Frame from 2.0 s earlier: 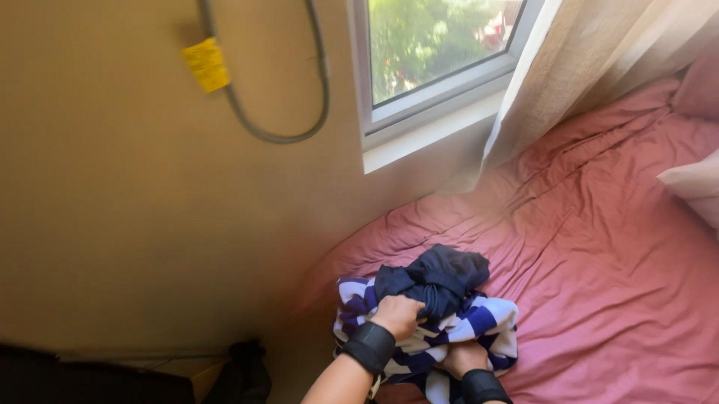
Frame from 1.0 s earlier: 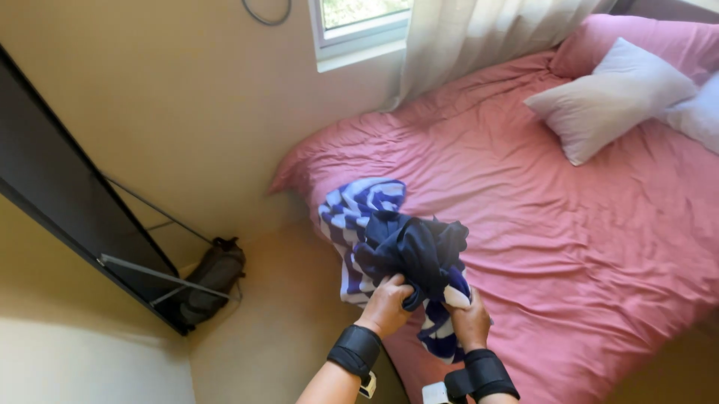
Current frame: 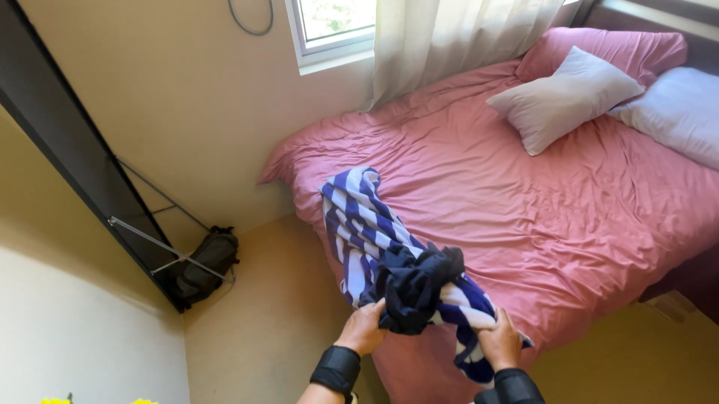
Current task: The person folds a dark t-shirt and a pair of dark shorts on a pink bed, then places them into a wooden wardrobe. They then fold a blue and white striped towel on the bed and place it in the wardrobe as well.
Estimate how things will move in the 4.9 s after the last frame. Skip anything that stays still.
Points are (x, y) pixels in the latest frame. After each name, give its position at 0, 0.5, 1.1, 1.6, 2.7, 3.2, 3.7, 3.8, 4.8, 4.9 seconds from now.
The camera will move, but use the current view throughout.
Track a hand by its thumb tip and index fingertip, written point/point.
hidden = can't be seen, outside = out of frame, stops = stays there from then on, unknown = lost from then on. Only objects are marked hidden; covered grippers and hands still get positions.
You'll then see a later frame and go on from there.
dark navy shorts: (413, 285) (493, 259) (546, 198) (553, 170) (489, 202) (492, 204) (491, 231) (493, 228) (464, 248) (462, 236)
blue and white striped towel: (376, 241) (513, 214) (512, 197) (477, 212) (477, 195) stops
left hand: (386, 326)/(391, 298) (473, 276)/(471, 264) (530, 213)/(538, 197) (503, 165)/(510, 146) (495, 210)/(492, 205) (487, 221)/(485, 205) (498, 230)/(496, 213) (485, 232)/(480, 214) (409, 276)/(398, 259) (405, 278)/(390, 264)
right hand: (475, 320)/(489, 305) (627, 201)/(634, 190) (576, 198)/(586, 175) (544, 175)/(535, 176) (513, 213)/(503, 212) (483, 234)/(477, 233) (486, 246)/(484, 246) (484, 240)/(475, 238) (496, 215)/(489, 212) (510, 187)/(495, 186)

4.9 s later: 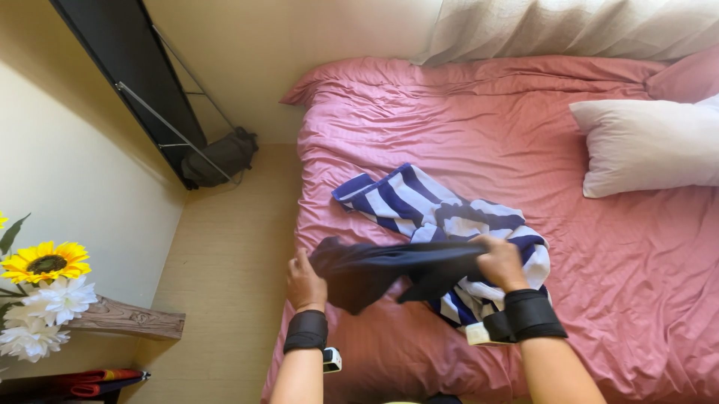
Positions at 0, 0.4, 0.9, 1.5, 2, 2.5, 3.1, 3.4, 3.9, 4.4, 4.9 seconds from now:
dark navy shorts: (393, 269) (426, 268) (444, 274) (437, 270) (433, 265) (423, 265) (402, 283) (417, 280) (468, 273) (627, 324) outside
left hand: (309, 273)/(305, 251) (373, 257)/(377, 249) (426, 293)/(428, 266) (412, 288)/(412, 258) (401, 281)/(402, 253) (406, 289)/(418, 274) (346, 248)/(343, 266) (389, 261)/(388, 279) (469, 306)/(464, 264) (572, 265)/(574, 262) outside
right hand: (485, 251)/(471, 239) (430, 285)/(430, 281) (431, 257)/(428, 243) (429, 262)/(427, 252) (417, 264)/(413, 253) (426, 256)/(427, 246) (467, 262)/(468, 255) (457, 274)/(468, 257) (515, 258)/(516, 258) outside outside

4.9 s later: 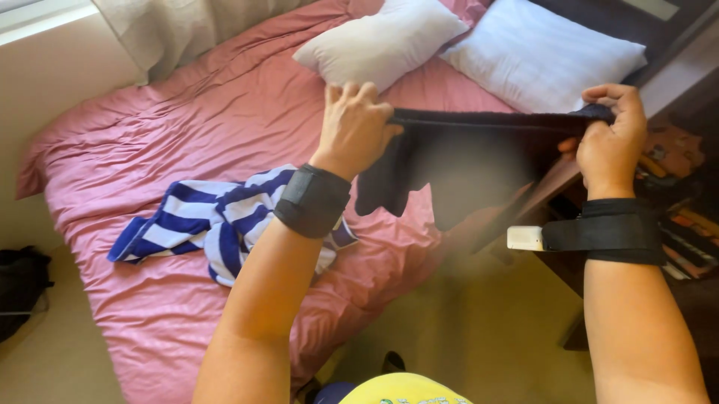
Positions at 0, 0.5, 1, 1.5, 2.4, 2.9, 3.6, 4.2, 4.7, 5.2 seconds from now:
dark navy shorts: (466, 160) (474, 195) (466, 186) (564, 151) (554, 166) (571, 159) (583, 173) (575, 133) (486, 169) (437, 88)
left hand: (396, 130)/(387, 120) (401, 169)/(400, 161) (417, 127)/(413, 122) (505, 101)/(498, 90) (521, 109)/(532, 108) (517, 117)/(529, 119) (591, 171)/(588, 122) (573, 113)/(611, 64) (465, 129)/(478, 89) (413, 81)/(418, 68)
right hand: (593, 127)/(586, 96) (555, 173)/(549, 164) (549, 182)/(560, 179) (654, 109)/(671, 89) (643, 182)/(634, 170) (605, 133)/(585, 133) (584, 128)/(577, 110) (586, 127)/(583, 83) (505, 126)/(487, 122) (469, 72)/(448, 67)

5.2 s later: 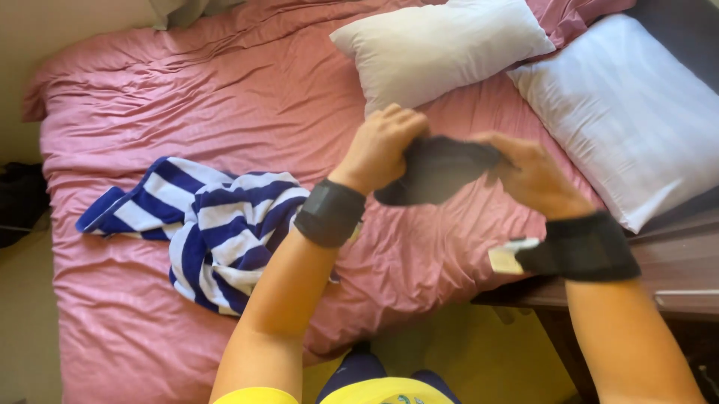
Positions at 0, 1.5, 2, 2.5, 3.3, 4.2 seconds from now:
dark navy shorts: (437, 171) (393, 208) (397, 208) (384, 219) (382, 198) (384, 212)
left hand: (409, 148)/(422, 137) (369, 184)/(374, 175) (373, 175)/(370, 165) (363, 260)/(368, 259) (364, 242)/(359, 220) (366, 228)/(364, 219)
right hand: (488, 163)/(464, 144) (381, 289)/(367, 267) (383, 290)/(365, 264) (403, 293)/(387, 271) (401, 247)/(401, 223) (418, 233)/(416, 228)

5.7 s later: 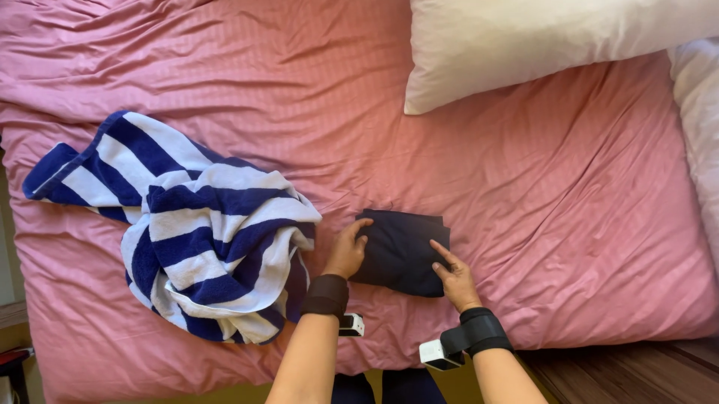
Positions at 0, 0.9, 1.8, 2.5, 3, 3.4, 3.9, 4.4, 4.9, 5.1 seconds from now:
dark navy shorts: (402, 251) (406, 251) (405, 243) (432, 221) (435, 202) (435, 212) (486, 165) (423, 228) (418, 235) (416, 232)
left hand: (367, 239)/(371, 222) (375, 244)/(365, 220) (404, 280)/(414, 260) (390, 292)/(415, 278) (376, 231)/(391, 234) (393, 188)/(408, 171) (434, 187)/(442, 166) (381, 296)/(398, 283) (382, 314)/(405, 285) (381, 295)/(401, 274)
right hand: (432, 267)/(431, 242) (426, 263)/(430, 251) (413, 277)/(402, 265) (420, 216)/(419, 195) (463, 202)/(505, 125) (497, 177)/(487, 152) (540, 181)/(541, 153) (455, 305)/(442, 283) (443, 322)/(438, 299) (443, 321)/(438, 289)

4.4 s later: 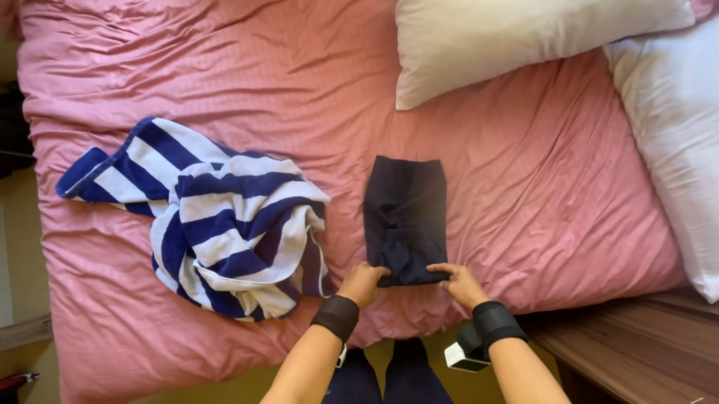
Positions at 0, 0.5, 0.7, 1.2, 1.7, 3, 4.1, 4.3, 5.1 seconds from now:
dark navy shorts: (406, 221) (402, 230) (401, 228) (390, 249) (394, 240) (389, 240) outside outside outside
left hand: (376, 286)/(390, 271) (379, 304)/(396, 274) (376, 289)/(391, 266) (381, 278)/(379, 261) (365, 229)/(370, 217) (368, 231)/(348, 232) outside outside outside
right hand: (443, 288)/(428, 270) (435, 306)/(428, 286) (434, 305)/(426, 275) (428, 285)/(425, 270) (418, 242)/(418, 224) (409, 246)/(413, 249) outside outside outside

